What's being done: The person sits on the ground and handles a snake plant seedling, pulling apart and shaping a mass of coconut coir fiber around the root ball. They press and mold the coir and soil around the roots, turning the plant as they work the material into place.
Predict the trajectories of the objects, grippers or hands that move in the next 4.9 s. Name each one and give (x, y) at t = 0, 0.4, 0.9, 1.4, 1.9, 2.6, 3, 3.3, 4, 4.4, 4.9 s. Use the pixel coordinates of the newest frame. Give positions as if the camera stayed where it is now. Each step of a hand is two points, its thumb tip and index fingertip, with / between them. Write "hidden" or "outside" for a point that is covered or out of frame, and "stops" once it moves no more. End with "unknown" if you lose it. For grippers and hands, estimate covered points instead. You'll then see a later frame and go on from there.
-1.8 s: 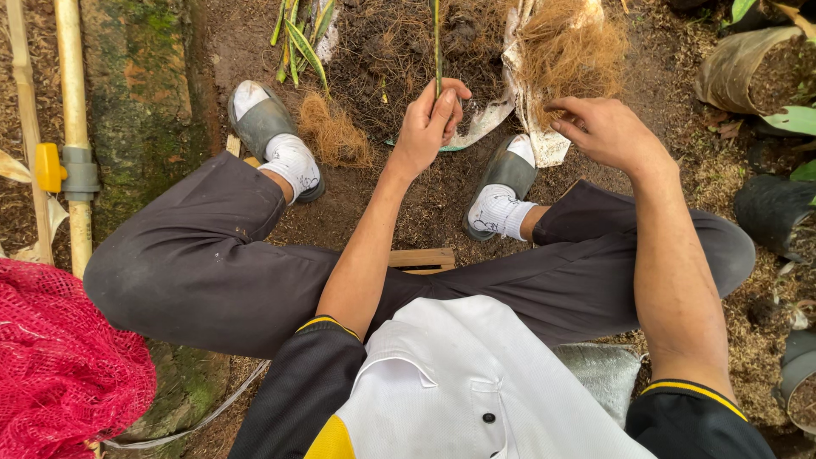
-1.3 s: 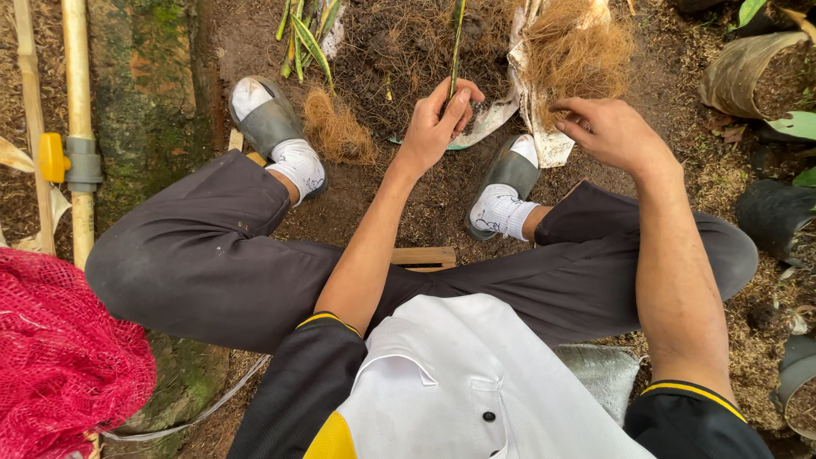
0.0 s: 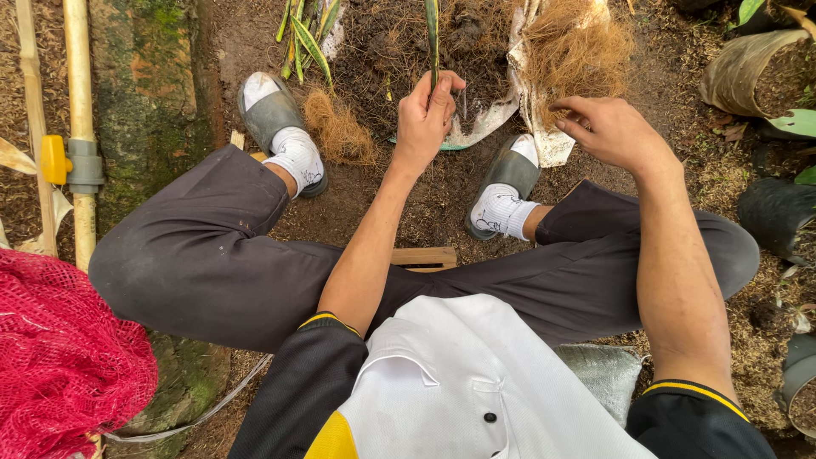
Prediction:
snake plant seedling with soil root ball: (435, 66) (445, 66) (452, 73) (454, 73) (460, 74) (459, 71) (441, 70) (450, 74) (435, 73) (443, 72) (456, 71)
left hand: (448, 82)/(463, 87) (468, 99)/(458, 46) (453, 92)/(466, 60) (454, 93)/(467, 75) (450, 86)/(473, 77) (463, 92)/(477, 75) (463, 90)/(466, 81) (454, 97)/(472, 61) (473, 98)/(471, 80) (469, 97)/(475, 72) (480, 112)/(484, 62)

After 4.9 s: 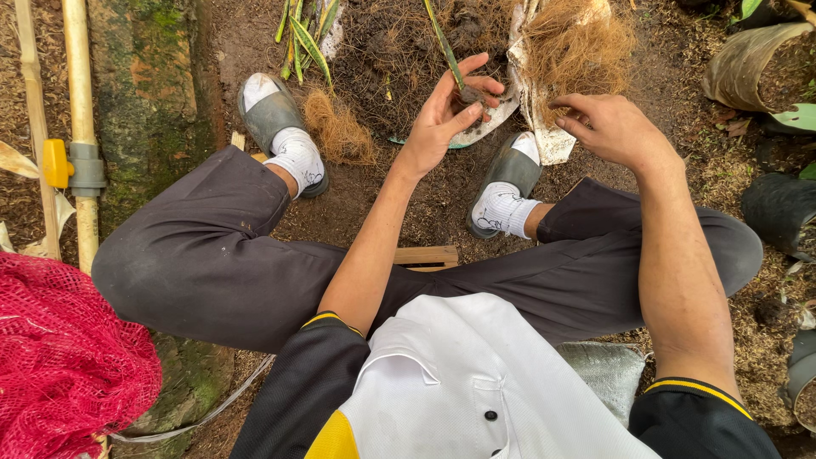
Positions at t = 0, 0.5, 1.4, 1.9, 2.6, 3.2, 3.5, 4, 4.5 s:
snake plant seedling with soil root ball: (455, 69) (449, 70) (456, 71) (454, 69) (441, 71) (395, 82) (384, 92) (377, 102) (374, 106)
left hand: (480, 110)/(483, 59) (470, 97)/(480, 73) (472, 117)/(486, 73) (476, 106)/(483, 72) (460, 94)/(469, 55) (416, 82)/(429, 89) (408, 94)/(419, 97) (403, 111)/(412, 116) (398, 116)/(409, 122)

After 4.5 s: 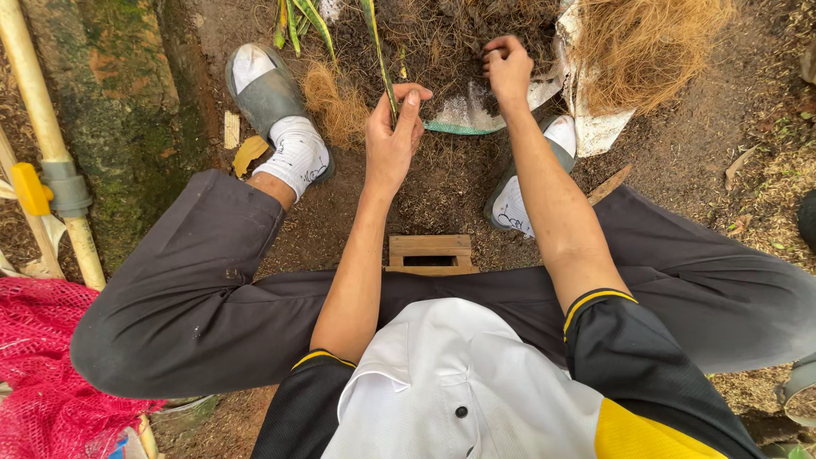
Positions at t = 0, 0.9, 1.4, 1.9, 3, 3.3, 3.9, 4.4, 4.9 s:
right hand: (488, 37)/(480, 28) (472, 76)/(470, 43) (471, 75)/(464, 38) (476, 87)/(468, 52) (448, 74)/(452, 35) (435, 100)/(431, 70) (463, 78)/(454, 61) (461, 70)/(460, 41) (475, 85)/(466, 66)

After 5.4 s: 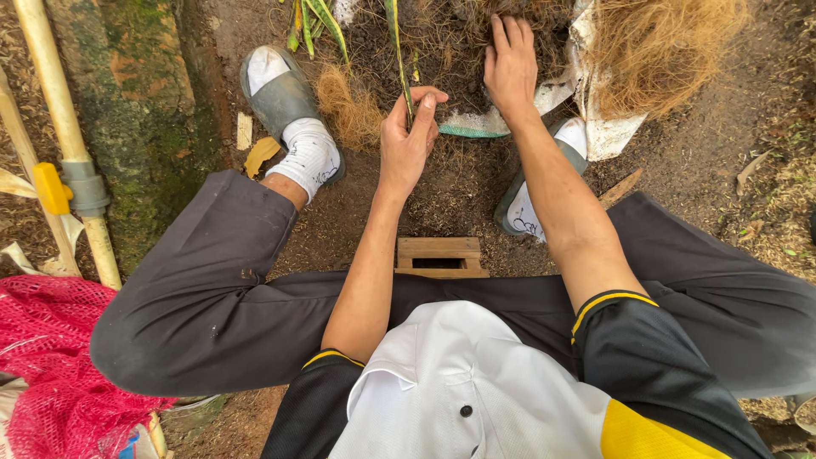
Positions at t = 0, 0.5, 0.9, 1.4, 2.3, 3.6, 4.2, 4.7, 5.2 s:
snake plant seedling with soil root ball: (404, 80) (404, 81) (410, 79) (416, 83) (447, 42) (482, 24) (458, 39) (456, 42) (465, 32)
left hand: (432, 97)/(443, 99) (432, 97)/(445, 99) (436, 94)/(448, 97) (441, 96)/(453, 99) (466, 39)/(496, 44) (514, 40)/(499, 71) (499, 59)/(513, 23) (497, 65)/(511, 31) (488, 50)/(519, 42)
right hand: (484, 31)/outside (483, 67)/(480, 48) (502, 51)/(495, 24) (492, 85)/(482, 63) (547, 51)/(543, 31) outside (688, 101)/(691, 68) (666, 111)/(668, 80) (659, 112)/(661, 81)

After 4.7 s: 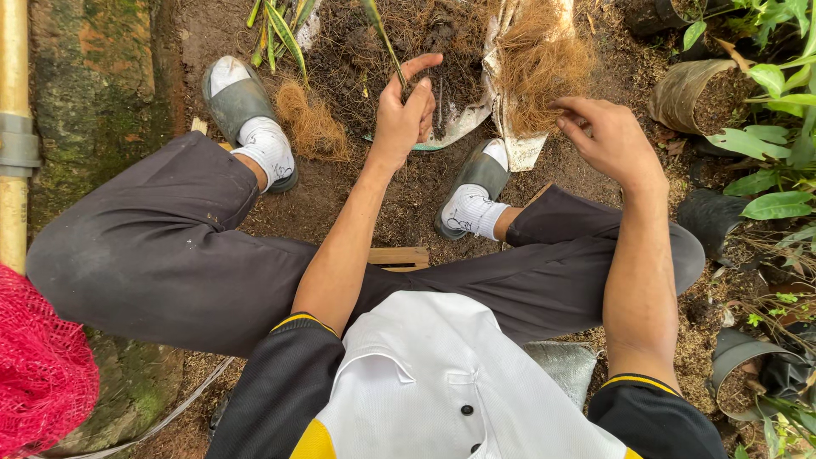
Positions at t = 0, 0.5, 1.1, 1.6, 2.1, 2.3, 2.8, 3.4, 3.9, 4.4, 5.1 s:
snake plant seedling with soil root ball: (396, 66) (403, 61) (405, 65) (419, 66) (416, 68) (418, 67) (409, 66) (408, 64) (414, 69) (447, 67) (360, 135)
left hand: (429, 83)/(439, 61) (422, 73)/(445, 72) (431, 81)/(436, 97) (454, 90)/(453, 63) (438, 85)/(446, 66) (434, 96)/(444, 76) (425, 88)/(437, 75) (424, 70)/(417, 103) (442, 77)/(445, 63) (467, 105)/(463, 60) (527, 224)/(527, 250)
right hand: (557, 121)/(554, 101) (552, 123)/(550, 104) (551, 126)/(548, 105) (551, 125)/(547, 105) (551, 126)/(548, 106) (550, 126)/(546, 106) (549, 125)/(546, 105) (550, 126)/(547, 106) (550, 126)/(547, 107) (499, 93)/(486, 72) (360, 196)/(338, 185)

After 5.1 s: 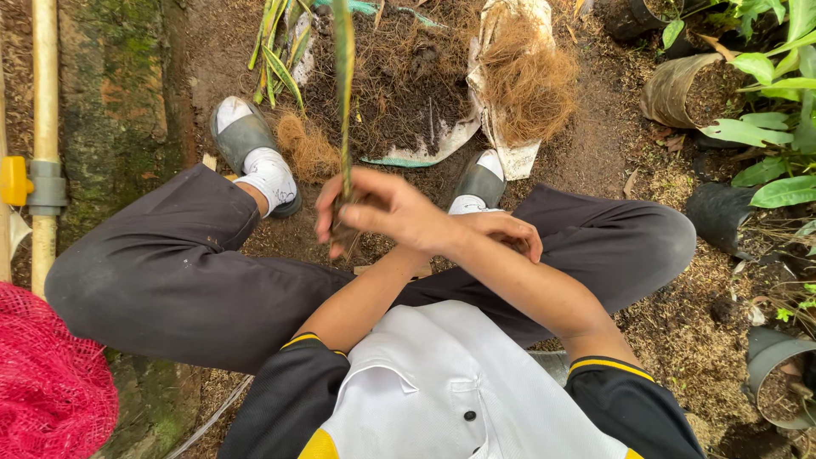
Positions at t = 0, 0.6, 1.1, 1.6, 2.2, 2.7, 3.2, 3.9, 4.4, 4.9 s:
snake plant seedling with soil root ball: (345, 153) (376, 168) (378, 170) (384, 166) (423, 152) (449, 130) (467, 115) (406, 86) (382, 82) (382, 88)
left hand: (524, 229)/(527, 255) (533, 227)/(503, 251) (518, 213)/(507, 241) (518, 218)/(517, 237) (518, 225)/(527, 235) (524, 237)/(535, 233) (438, 123)/(462, 109) (422, 99)/(409, 64) (394, 85)/(403, 76) (389, 84)/(399, 75)
right hand: (348, 209)/(330, 201) (377, 221)/(351, 213) (385, 218)/(358, 212) (393, 207)/(365, 203) (434, 173)/(404, 169) (471, 142)/(437, 145) (464, 133)/(445, 121) (425, 132)/(437, 106) (419, 142)/(424, 133) (413, 154)/(425, 128)

